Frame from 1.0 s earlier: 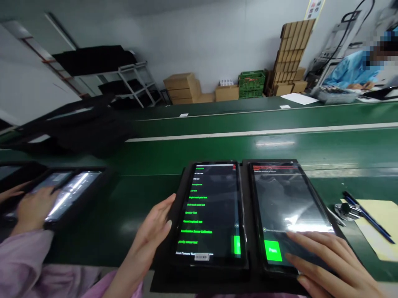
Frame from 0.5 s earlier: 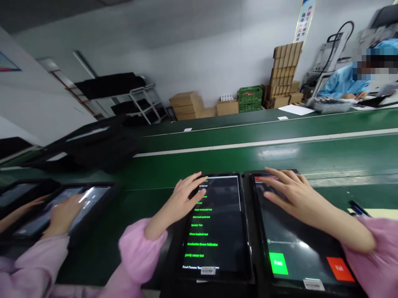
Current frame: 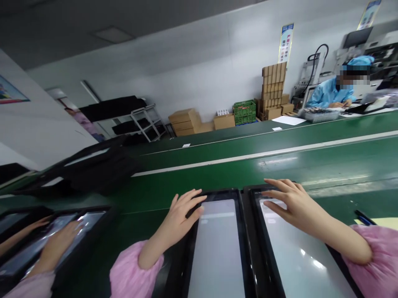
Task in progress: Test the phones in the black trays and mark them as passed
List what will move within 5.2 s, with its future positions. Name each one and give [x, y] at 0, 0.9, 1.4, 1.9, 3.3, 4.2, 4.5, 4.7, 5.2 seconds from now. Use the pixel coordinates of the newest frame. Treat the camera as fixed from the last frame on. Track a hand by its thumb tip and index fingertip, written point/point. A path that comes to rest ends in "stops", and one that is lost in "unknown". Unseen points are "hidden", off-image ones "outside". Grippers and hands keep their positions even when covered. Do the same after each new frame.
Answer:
black tray with two tablets: [252, 248] [252, 248] [248, 235] [245, 224] [238, 210] [243, 176] stops
black tray with two tablets: hidden hidden hidden [255, 274] [255, 274] [255, 274] [249, 242] [253, 261] [254, 261]
clear protective screen film: hidden hidden hidden hidden hidden hidden [212, 244] [213, 261] [218, 255]
left hand: [202, 206]/[206, 200] [174, 229]/[178, 219] unknown
right hand: [265, 199]/[260, 197] [316, 221]/[305, 212] unknown

